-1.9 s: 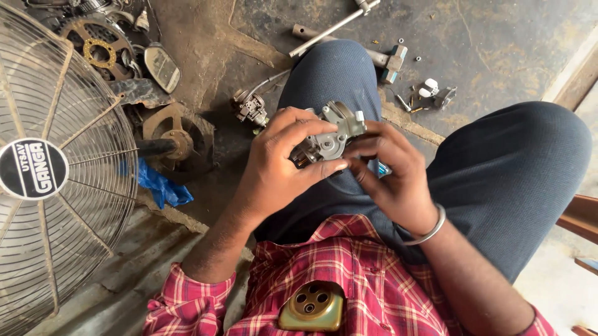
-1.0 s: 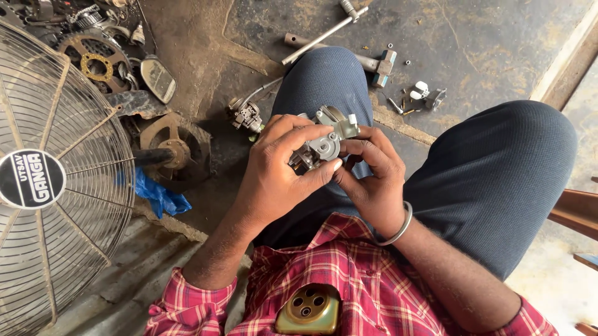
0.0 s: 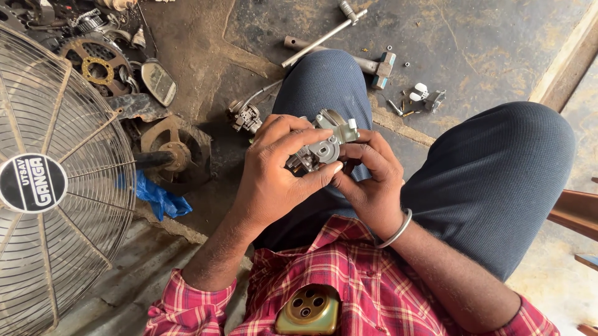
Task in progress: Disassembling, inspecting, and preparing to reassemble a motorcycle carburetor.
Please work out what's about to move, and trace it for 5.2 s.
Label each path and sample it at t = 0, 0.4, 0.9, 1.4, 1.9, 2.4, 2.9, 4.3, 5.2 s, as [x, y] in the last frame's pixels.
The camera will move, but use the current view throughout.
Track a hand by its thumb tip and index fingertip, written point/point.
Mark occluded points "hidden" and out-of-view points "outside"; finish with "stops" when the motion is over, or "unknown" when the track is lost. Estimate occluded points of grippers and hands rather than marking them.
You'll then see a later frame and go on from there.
metal carburetor body: [323, 144] [322, 142] [318, 142] [321, 143] [325, 144] [331, 156] [327, 156] [324, 161] [323, 167]
small round silver carburetor cover: [322, 150] [322, 150] [274, 133] hidden hidden hidden hidden [298, 175] [284, 177]
left hand: [335, 166]/[326, 133] [332, 164]/[323, 136] [267, 136]/[286, 117] [342, 168]/[314, 152] [333, 165]/[319, 146] [334, 174]/[332, 154] [329, 174]/[325, 154] [329, 187]/[328, 165] [313, 196]/[321, 173]
right hand: [323, 172]/[337, 152] [322, 172]/[336, 152] [321, 166]/[326, 132] [320, 173]/[333, 146] [337, 175]/[341, 142] [344, 173]/[347, 159] [338, 172]/[336, 158] [335, 187]/[338, 174] [319, 196]/[310, 175]

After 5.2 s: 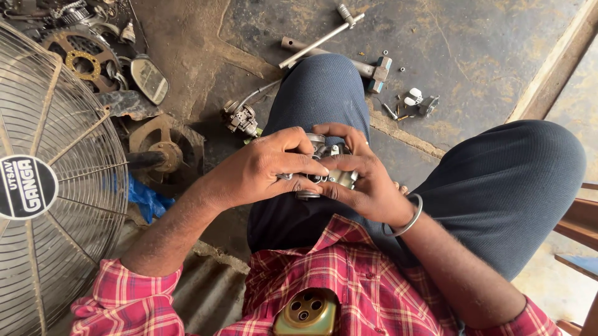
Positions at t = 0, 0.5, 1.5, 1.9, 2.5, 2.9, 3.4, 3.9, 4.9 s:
metal carburetor body: [323, 166] [318, 161] [320, 161] [318, 161] [321, 161] [319, 159] stops
small round silver carburetor cover: [285, 175] [295, 197] [286, 164] [298, 165] [316, 167] [312, 162] [313, 166] [314, 168] [318, 168]
left hand: [314, 195]/[322, 172] [329, 189]/[304, 174] [288, 180]/[300, 146] [303, 181]/[307, 150] [315, 183]/[328, 159] [316, 182]/[325, 146] [318, 187]/[318, 154] [322, 183]/[322, 154] [325, 182]/[323, 162]
right hand: [318, 195]/[310, 174] [311, 196]/[313, 168] [305, 191]/[312, 168] [307, 187]/[313, 168] [305, 186]/[313, 164] [305, 187]/[313, 163] [305, 185]/[313, 162] stops

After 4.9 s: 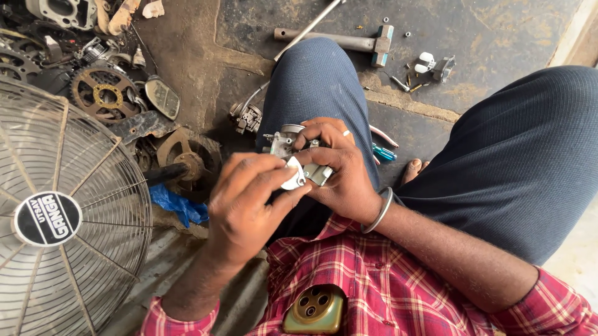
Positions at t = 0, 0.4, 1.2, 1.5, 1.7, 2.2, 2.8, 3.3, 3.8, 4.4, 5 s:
metal carburetor body: [299, 157] [299, 156] [298, 154] [298, 153] [298, 152] [297, 154] [295, 156] [299, 153] [298, 150] [311, 154] [305, 151]
left hand: [305, 186]/[294, 168] [304, 184]/[296, 170] [300, 185]/[290, 155] [301, 184]/[294, 158] [296, 183]/[300, 157] [293, 188]/[295, 162] [289, 192]/[293, 164] [297, 181]/[286, 155] [295, 182]/[291, 151] [307, 191]/[299, 166] [300, 182]/[287, 161]
right hand: [289, 188]/[292, 164] [289, 186]/[295, 167] [288, 186]/[294, 164] [289, 183]/[299, 165] [288, 184]/[297, 163] [284, 183]/[296, 160] [285, 187]/[292, 163] [283, 189]/[295, 164] [284, 179]/[299, 161] [308, 183]/[313, 163] [300, 179]/[308, 162]

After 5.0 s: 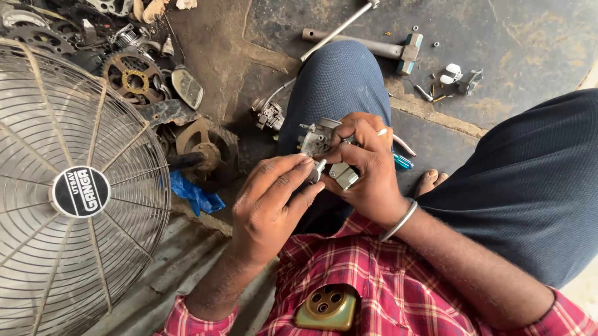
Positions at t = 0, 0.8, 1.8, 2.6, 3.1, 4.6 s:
metal carburetor body: [326, 152] [327, 152] [335, 155] [333, 165] [331, 172] [378, 241]
small round silver carburetor cover: [316, 171] [278, 175] hidden [291, 192] [295, 199] [357, 225]
left hand: [319, 182]/[310, 160] [301, 176]/[300, 160] [325, 185]/[324, 162] [331, 191]/[313, 171] [331, 195]/[318, 177] [371, 253]/[386, 225]
right hand: [317, 179]/[328, 163] [315, 183]/[322, 163] [345, 184]/[331, 161] [337, 193]/[325, 173] [340, 201]/[331, 180] [381, 249]/[383, 231]

